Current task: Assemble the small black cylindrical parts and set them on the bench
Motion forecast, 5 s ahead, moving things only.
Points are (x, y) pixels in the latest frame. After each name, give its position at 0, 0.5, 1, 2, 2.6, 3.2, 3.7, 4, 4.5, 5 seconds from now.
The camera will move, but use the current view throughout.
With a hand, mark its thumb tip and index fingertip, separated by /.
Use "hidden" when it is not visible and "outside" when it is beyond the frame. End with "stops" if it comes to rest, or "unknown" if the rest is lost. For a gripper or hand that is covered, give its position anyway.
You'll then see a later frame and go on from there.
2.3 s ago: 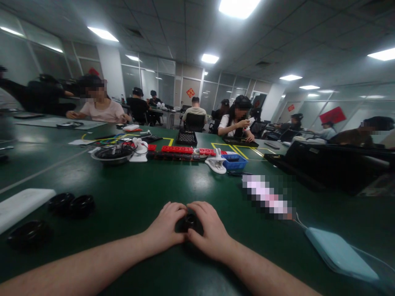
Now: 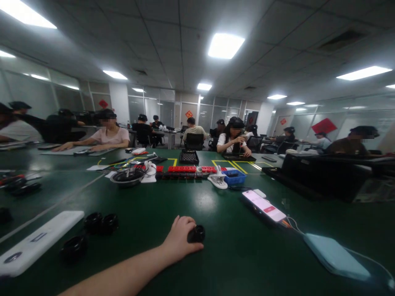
black cylindrical fitting: (200, 233) (195, 233) (195, 229) (193, 226) stops

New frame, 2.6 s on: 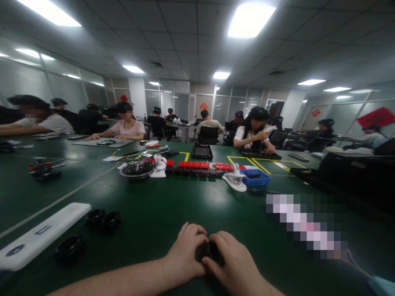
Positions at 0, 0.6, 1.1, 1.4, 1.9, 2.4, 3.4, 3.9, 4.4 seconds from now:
right hand: (186, 261)/(181, 244) (187, 258)/(187, 246) (188, 259)/(183, 245) (188, 263)/(182, 232) (190, 262)/(181, 240) (189, 262)/(182, 235) (188, 258)/(187, 237) (188, 262)/(184, 229) (185, 266)/(182, 235)

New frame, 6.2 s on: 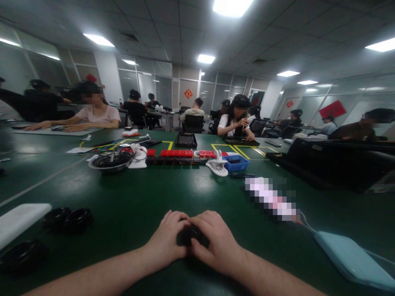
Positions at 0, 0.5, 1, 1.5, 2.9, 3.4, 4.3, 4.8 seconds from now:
left hand: (162, 245)/(167, 229) (162, 245)/(167, 230) (166, 245)/(162, 237) (168, 246)/(162, 237) (164, 247)/(161, 237) (170, 249)/(159, 238) (166, 247)/(160, 238) (166, 248)/(158, 238)
right hand: (169, 241)/(160, 225) (166, 240)/(164, 228) (163, 242)/(168, 226) (165, 243)/(168, 221) (166, 240)/(163, 228) (167, 241)/(168, 216) (166, 240)/(166, 229) (165, 242)/(166, 223)

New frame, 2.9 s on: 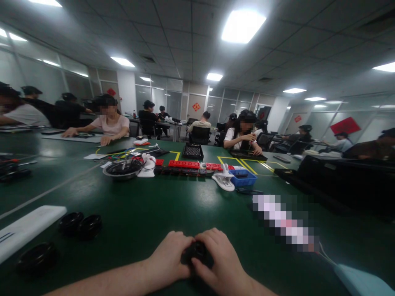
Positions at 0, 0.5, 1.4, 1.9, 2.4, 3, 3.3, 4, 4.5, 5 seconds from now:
right hand: (172, 260)/(170, 245) (173, 261)/(174, 232) (172, 260)/(172, 247) (170, 261)/(172, 241) (170, 267)/(168, 236) (172, 262)/(171, 242) (175, 260)/(169, 246) (173, 258)/(170, 247) stops

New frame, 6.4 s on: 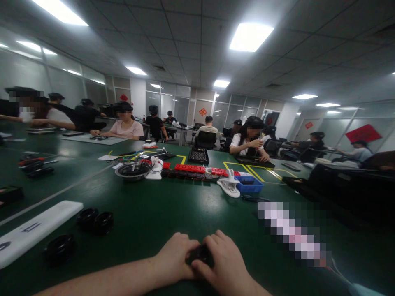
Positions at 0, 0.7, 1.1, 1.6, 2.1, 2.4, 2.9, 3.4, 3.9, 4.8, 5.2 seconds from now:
black threaded ring: (191, 257) (190, 263) (192, 257) (193, 263) (193, 263) (192, 263) (191, 266) (192, 268) (192, 264) (187, 270) (189, 268)
black cylindrical fitting: (202, 253) (200, 261) (204, 254) (205, 259) (205, 262) (204, 261) (202, 266) (204, 267) (205, 261) (198, 268) (201, 265)
left hand: (174, 274)/(167, 259) (174, 274)/(167, 260) (175, 277)/(165, 261) (174, 274)/(165, 262) (173, 274)/(164, 262) (172, 271)/(164, 263) (170, 269)/(163, 262) (172, 270)/(165, 262) (174, 271)/(168, 261) (168, 267)/(164, 263) (171, 270)/(164, 261)
right hand: (175, 261)/(178, 251) (175, 270)/(169, 252) (173, 258)/(181, 245) (174, 264)/(178, 232) (174, 271)/(173, 240) (174, 265)/(175, 250) (173, 270)/(171, 249) (175, 264)/(173, 242) (172, 264)/(176, 230) (177, 265)/(168, 246) (170, 269)/(172, 248)

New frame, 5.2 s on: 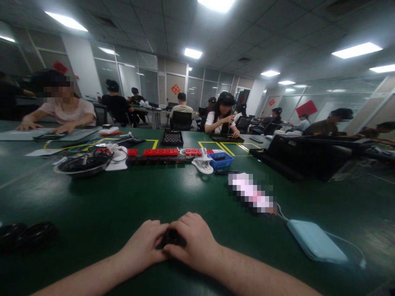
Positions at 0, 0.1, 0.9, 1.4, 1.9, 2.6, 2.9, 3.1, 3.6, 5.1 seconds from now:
black threaded ring: (162, 241) (163, 241) (171, 235) (109, 248) (76, 241) (91, 230) (98, 225) (81, 240) hidden hidden
black cylindrical fitting: (173, 236) (173, 238) (185, 216) (186, 207) (188, 207) (185, 208) (188, 204) (188, 205) (184, 212) hidden
left hand: (145, 248)/(137, 243) (142, 247)/(136, 244) (148, 244)/(143, 235) (64, 275)/(58, 261) (16, 272)/outside (61, 245)/(74, 221) (48, 254)/(52, 240) (18, 271)/(25, 253) (58, 262)/(64, 228) outside
right hand: (141, 250)/(143, 230) (144, 249)/(138, 231) (154, 223)/(154, 208) (153, 219)/(157, 203) (154, 218)/(157, 202) (153, 219)/(155, 207) (157, 216)/(158, 204) (158, 215)/(159, 204) (153, 225)/(148, 210) (143, 239)/(138, 236)

